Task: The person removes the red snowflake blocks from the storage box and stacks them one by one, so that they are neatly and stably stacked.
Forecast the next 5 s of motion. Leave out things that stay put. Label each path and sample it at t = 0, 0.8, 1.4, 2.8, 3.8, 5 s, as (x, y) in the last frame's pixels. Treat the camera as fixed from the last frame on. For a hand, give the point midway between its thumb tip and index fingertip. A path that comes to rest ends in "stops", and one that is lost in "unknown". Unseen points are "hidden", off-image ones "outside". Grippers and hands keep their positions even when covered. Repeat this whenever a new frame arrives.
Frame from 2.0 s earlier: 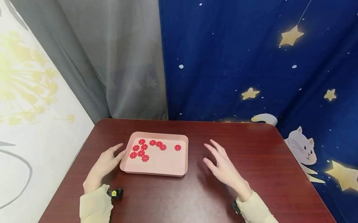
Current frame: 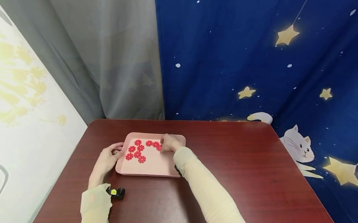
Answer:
red snowflake block: (159, 148) (160, 149) (162, 139) (214, 151) stops
right hand: (157, 149) (157, 150) (160, 137) (214, 149) (216, 146) (174, 149)

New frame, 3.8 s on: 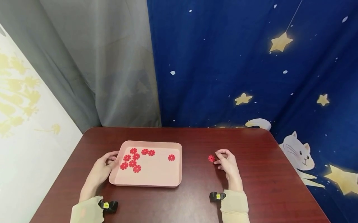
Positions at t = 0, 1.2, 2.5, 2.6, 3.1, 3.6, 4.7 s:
right hand: (214, 153) (169, 157) (146, 149) (145, 150) (147, 151) (148, 156) (149, 157)

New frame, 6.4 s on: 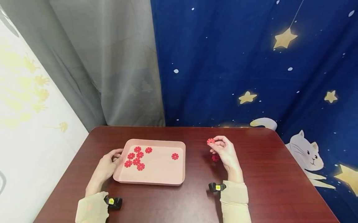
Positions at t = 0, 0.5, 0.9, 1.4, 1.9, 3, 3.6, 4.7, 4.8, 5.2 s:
red snowflake block: (211, 142) (221, 147) (218, 153) (216, 157) stops
right hand: (208, 142) (220, 147) (216, 154) (214, 156) (214, 157) (217, 155) (211, 148) (169, 140) (165, 142) (153, 146)

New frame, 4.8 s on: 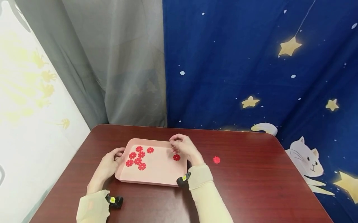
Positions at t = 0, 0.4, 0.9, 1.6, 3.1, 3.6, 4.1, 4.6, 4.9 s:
red snowflake block: (150, 150) (150, 150) (150, 150) (150, 153) (189, 140) (215, 149) (217, 158) stops
right hand: (167, 142) (155, 146) (147, 151) (146, 154) (186, 141) (212, 150) (216, 158) stops

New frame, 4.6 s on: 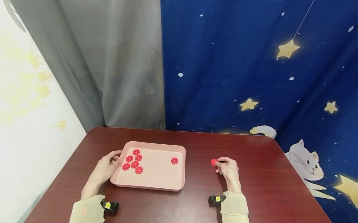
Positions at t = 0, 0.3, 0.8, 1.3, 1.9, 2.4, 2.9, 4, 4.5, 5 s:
red snowflake block: (175, 161) (175, 161) (175, 161) (175, 161) (175, 161) (175, 161) (174, 160) (175, 148) (203, 148) (219, 153)
right hand: (213, 162) (214, 162) (217, 163) (217, 161) (194, 153) (174, 155) (171, 160) (169, 150) (198, 148) (216, 152)

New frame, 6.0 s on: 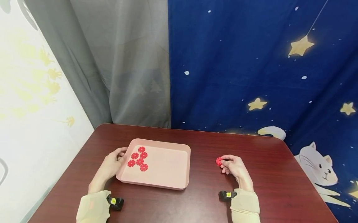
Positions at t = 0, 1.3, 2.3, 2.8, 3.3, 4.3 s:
right hand: (218, 160) (209, 149) (146, 144) (142, 144) (141, 153) (141, 158)

